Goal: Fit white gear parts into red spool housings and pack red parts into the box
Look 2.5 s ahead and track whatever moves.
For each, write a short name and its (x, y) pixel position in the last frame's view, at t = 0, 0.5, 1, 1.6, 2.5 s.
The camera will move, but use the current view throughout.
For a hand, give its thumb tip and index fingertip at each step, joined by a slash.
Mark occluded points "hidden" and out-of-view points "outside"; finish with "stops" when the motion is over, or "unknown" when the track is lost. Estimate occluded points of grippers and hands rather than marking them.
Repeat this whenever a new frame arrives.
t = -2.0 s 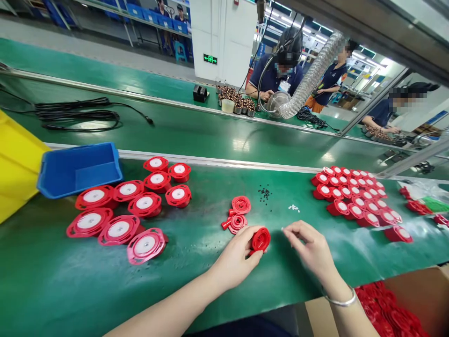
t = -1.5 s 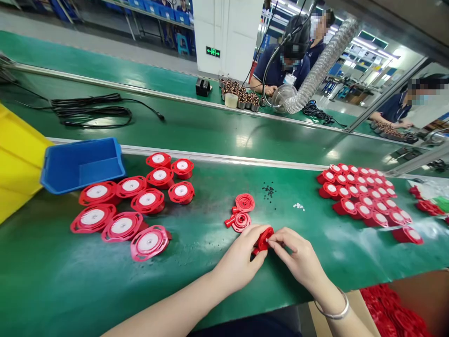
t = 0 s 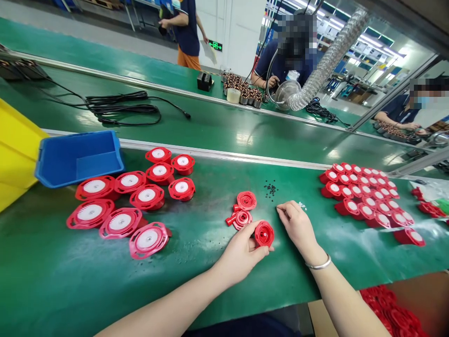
left hand: (273, 251)/(270, 229) (273, 252)/(270, 232) (269, 251)/(269, 230) (269, 252)/(267, 225) (267, 252)/(266, 219)
right hand: (280, 209)/(278, 212) (271, 241)/(262, 236) (272, 248)/(261, 232) (271, 249)/(263, 231) (273, 252)/(269, 231)

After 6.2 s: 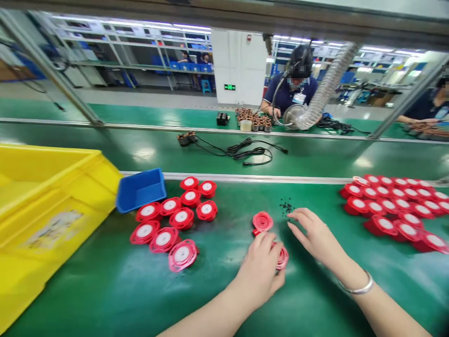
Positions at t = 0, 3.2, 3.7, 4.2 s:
three red housings with white gears: (201, 199) (430, 209) outside hidden
right hand: (291, 224)/(287, 218) (414, 205)/(417, 198) (446, 190)/outside (324, 223)/(317, 206)

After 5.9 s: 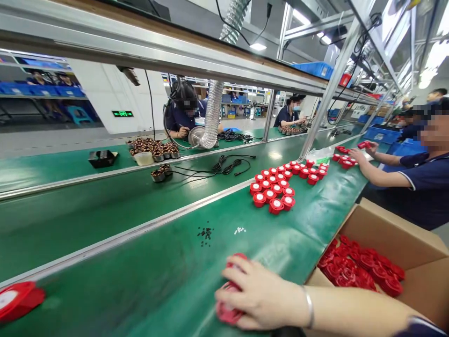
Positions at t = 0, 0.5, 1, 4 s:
three red housings with white gears: (233, 292) (310, 186) hidden hidden
right hand: (229, 323)/(220, 296) (304, 189)/(306, 184) (262, 193)/(259, 179) (244, 229)/(241, 228)

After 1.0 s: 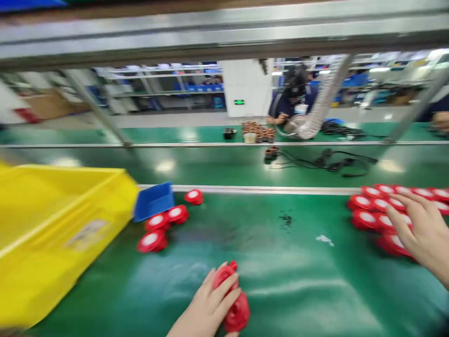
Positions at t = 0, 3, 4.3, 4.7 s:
red spool housing: hidden (251, 287) (267, 276) (267, 277)
red spool housing: hidden (238, 261) (250, 244) (250, 244)
small white gear part: hidden (323, 236) (284, 272) (269, 276)
right hand: (382, 215)/(382, 194) (335, 241)/(330, 237) (291, 270)/(290, 276) (276, 277)/(273, 282)

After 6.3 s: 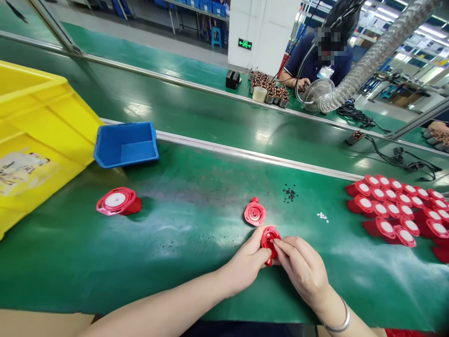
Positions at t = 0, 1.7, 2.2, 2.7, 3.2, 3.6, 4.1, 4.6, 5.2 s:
red spool housing: (270, 242) (272, 243) (281, 271) hidden hidden hidden hidden hidden hidden
red spool housing: (255, 213) (255, 213) (255, 213) (258, 219) (262, 225) (257, 240) (254, 254) (258, 244) (265, 240)
small white gear part: hidden hidden hidden hidden hidden hidden hidden (327, 219) (270, 240)
left hand: (274, 254)/(278, 231) (279, 258)/(280, 233) (275, 265)/(279, 235) unknown
right hand: (280, 249)/(273, 240) (284, 259)/(278, 239) (278, 287)/(276, 254) unknown

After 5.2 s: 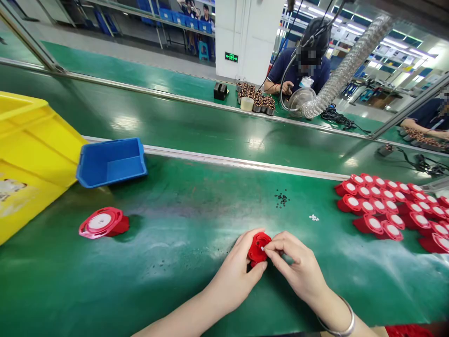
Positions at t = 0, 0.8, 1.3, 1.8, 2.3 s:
small white gear part: (263, 248) (257, 241) (257, 241) hidden hidden
left hand: (263, 263)/(265, 235) (260, 249)/(257, 227) (263, 250)/(257, 228) (265, 253)/(262, 232) (261, 258)/(260, 231)
right hand: (270, 251)/(265, 255) (279, 220)/(278, 223) (282, 208)/(282, 213) (262, 243)/(260, 244) (268, 259)/(256, 242)

